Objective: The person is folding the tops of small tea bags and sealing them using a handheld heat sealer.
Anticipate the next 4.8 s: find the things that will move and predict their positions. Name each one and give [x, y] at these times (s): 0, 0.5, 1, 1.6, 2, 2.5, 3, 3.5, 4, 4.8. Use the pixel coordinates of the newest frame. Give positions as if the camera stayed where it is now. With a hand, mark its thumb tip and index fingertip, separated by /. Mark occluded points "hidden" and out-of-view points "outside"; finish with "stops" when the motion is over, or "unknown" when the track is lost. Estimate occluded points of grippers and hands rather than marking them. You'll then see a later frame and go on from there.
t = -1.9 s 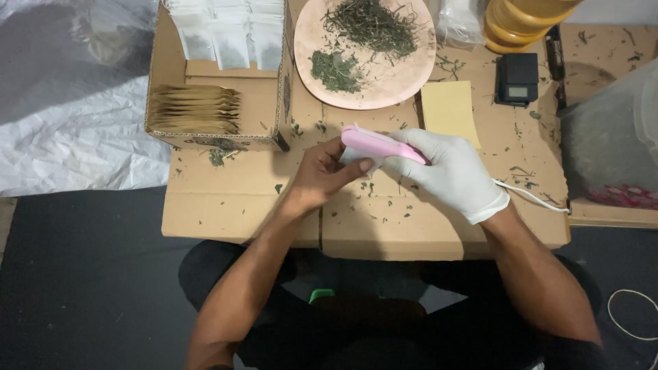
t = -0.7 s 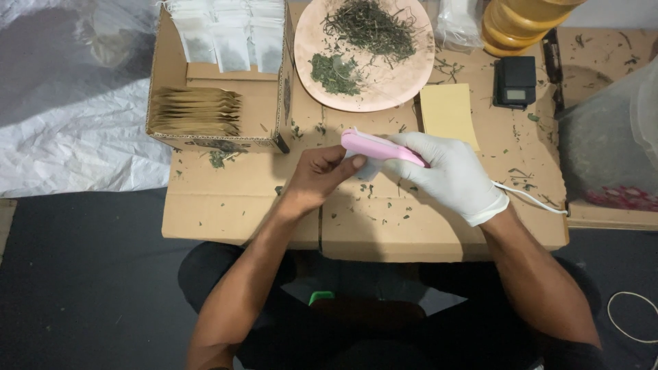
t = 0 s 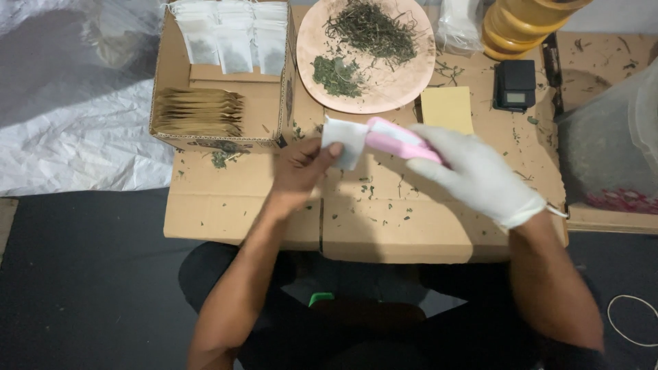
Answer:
pink handheld heat sealer: [416, 148] [524, 139] [518, 158] [517, 157] [522, 164] stops
white tea bag: [343, 143] [333, 135] [340, 136] [341, 137] [338, 135] [339, 137] [336, 134] [353, 152] [378, 173] [362, 167]
brown kraft paper pouch: [447, 114] [447, 114] [447, 114] [447, 114] [447, 114] [447, 114] [452, 122] [461, 108] [381, 162] [365, 159]
left hand: [335, 148]/[343, 152] [326, 143]/[333, 134] [335, 146]/[339, 136] [337, 146]/[342, 136] [332, 144]/[336, 127] [330, 141]/[336, 133] [329, 141]/[335, 135] [343, 164]/[351, 146] [364, 186]/[369, 170] [360, 178]/[369, 168]
right hand: [409, 162]/[405, 131] [517, 156]/[537, 130] [495, 167]/[525, 166] [493, 167]/[523, 151] [490, 164]/[501, 128] [453, 171]/[446, 138] [461, 156]/[455, 148] [497, 112]/[492, 98] [399, 156]/[393, 157] [368, 169]/[358, 147]

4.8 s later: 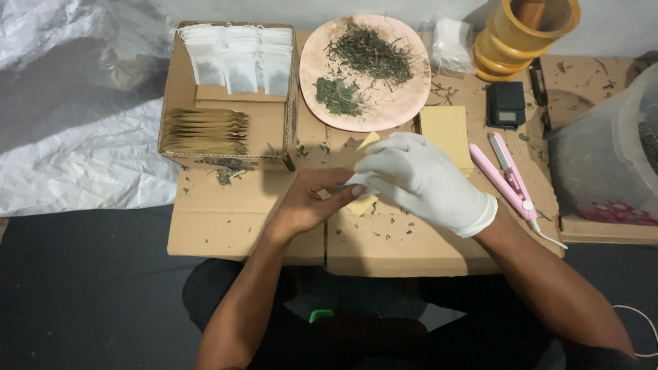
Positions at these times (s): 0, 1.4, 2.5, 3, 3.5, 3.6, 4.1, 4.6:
white tea bag: [360, 183] [405, 192] [413, 215] [402, 199] [399, 220] [398, 225] hidden hidden
brown kraft paper pouch: [365, 175] [364, 170] [386, 207] [374, 230] [379, 197] [380, 200] [385, 211] [380, 210]
left hand: [358, 193]/[366, 183] [344, 172]/[341, 166] [387, 198]/[390, 184] [388, 205]/[386, 202] [395, 223]/[397, 162] [391, 226]/[391, 175] [399, 247]/[409, 181] [386, 233]/[401, 175]
right hand: [366, 184]/[356, 164] [398, 170]/[403, 172] [388, 197]/[411, 210] [396, 208]/[406, 204] [403, 198]/[388, 191] [404, 204]/[393, 193] [394, 220]/[392, 212] [388, 206]/[388, 198]

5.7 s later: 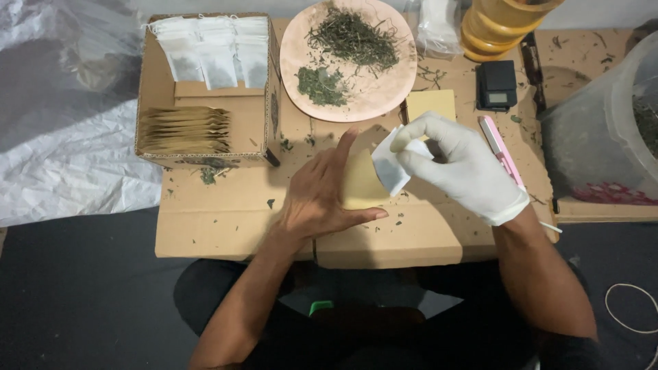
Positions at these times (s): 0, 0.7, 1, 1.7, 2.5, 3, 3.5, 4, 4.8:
white tea bag: [396, 161] [386, 154] [381, 153] [370, 154] hidden hidden hidden hidden hidden
brown kraft paper pouch: [360, 180] [354, 169] [353, 167] [349, 166] [353, 153] [346, 168] [341, 177] [346, 195] [349, 181]
left hand: [381, 221]/[353, 129] [380, 193]/[343, 122] [377, 184]/[346, 124] [373, 176]/[354, 130] [368, 190]/[318, 122] [338, 181]/[344, 163] [341, 193]/[340, 167] [360, 213]/[366, 178] [340, 184]/[366, 148]
right hand: [404, 158]/[398, 148] [392, 149]/[375, 137] [379, 153]/[379, 135] [374, 161]/[375, 151] [398, 160]/[387, 154] [381, 174]/[379, 181] [383, 195]/[362, 177] [382, 226]/[358, 207] [374, 197]/[357, 184]

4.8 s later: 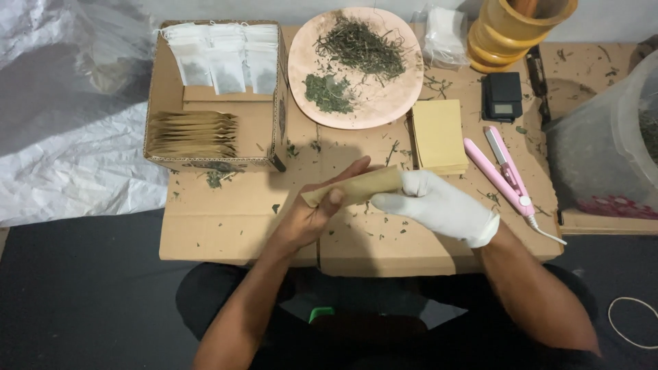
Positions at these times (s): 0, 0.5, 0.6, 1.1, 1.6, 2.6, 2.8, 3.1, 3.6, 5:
brown kraft paper pouch: [353, 187] [347, 176] [347, 173] [358, 171] [354, 185] [354, 200] [356, 200] [360, 202] [362, 198] [343, 170]
left hand: [344, 190]/[370, 155] [322, 189]/[340, 150] [313, 186]/[330, 145] [339, 199]/[339, 153] [355, 184]/[351, 185] [340, 172]/[340, 183] [342, 173]/[343, 177] [345, 172]/[347, 163] [350, 177]/[354, 166] [326, 168]/[330, 163]
right hand: [377, 203]/[361, 190] [382, 173]/[388, 132] [388, 170]/[405, 122] [366, 189]/[364, 183] [359, 197]/[366, 201] [360, 181]/[360, 186] [366, 178]/[361, 175] [371, 182]/[367, 185] [380, 169]/[375, 170] [598, 139]/[609, 124]

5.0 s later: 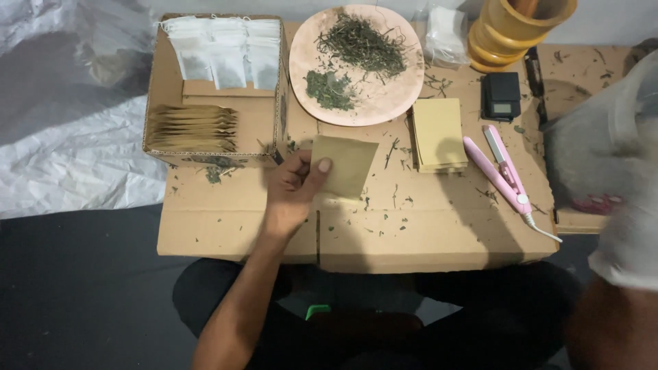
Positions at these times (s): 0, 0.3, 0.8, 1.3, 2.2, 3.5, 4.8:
pink handheld heat sealer: [501, 172] [497, 170] [511, 164] [437, 181] [383, 164] stops
brown kraft paper pouch: [342, 168] [340, 168] [342, 169] [347, 168] [355, 179] [356, 170] [356, 175]
left hand: [326, 166]/[329, 161] [322, 167]/[327, 163] [324, 168]/[329, 164] [329, 167]/[335, 162] [339, 170]/[344, 165] [351, 167]/[353, 139] [350, 170]/[374, 165]
right hand: [592, 139]/[603, 124] [476, 177]/[518, 170] [499, 175]/[521, 170] [428, 202]/[419, 156] [376, 185]/[372, 149] [376, 169]/[376, 147] [378, 175]/[372, 149]

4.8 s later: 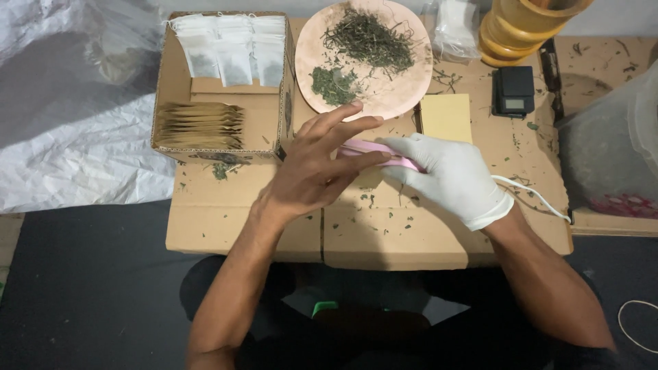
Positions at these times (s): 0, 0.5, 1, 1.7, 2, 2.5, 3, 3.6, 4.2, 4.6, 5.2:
pink handheld heat sealer: [391, 158] [390, 159] [392, 159] [387, 163] [385, 166] [388, 168] [389, 170] [389, 168] [390, 171] [389, 173] [393, 167]
brown kraft paper pouch: [365, 172] [364, 172] [366, 175] [364, 177] [363, 179] [367, 182] [366, 183] [368, 182] [367, 186] [367, 185] [367, 180]
left hand: [359, 166]/[383, 162] [362, 166]/[385, 162] [362, 165]/[378, 154] [361, 170]/[368, 157] [361, 172]/[363, 153] [358, 175]/[391, 171] [361, 177]/[375, 168] [358, 175]/[360, 156] [355, 182]/[380, 179] [357, 184]/[389, 182] [360, 172]/[361, 170]
right hand: [387, 172]/[382, 145] [386, 171]/[381, 145] [383, 177]/[381, 150] [382, 180]/[379, 153] [385, 182]/[377, 157] [382, 187]/[378, 157] [383, 187]/[378, 161] [389, 186]/[382, 159] [388, 187]/[379, 159] [386, 189]/[379, 161] [388, 185]/[382, 153]

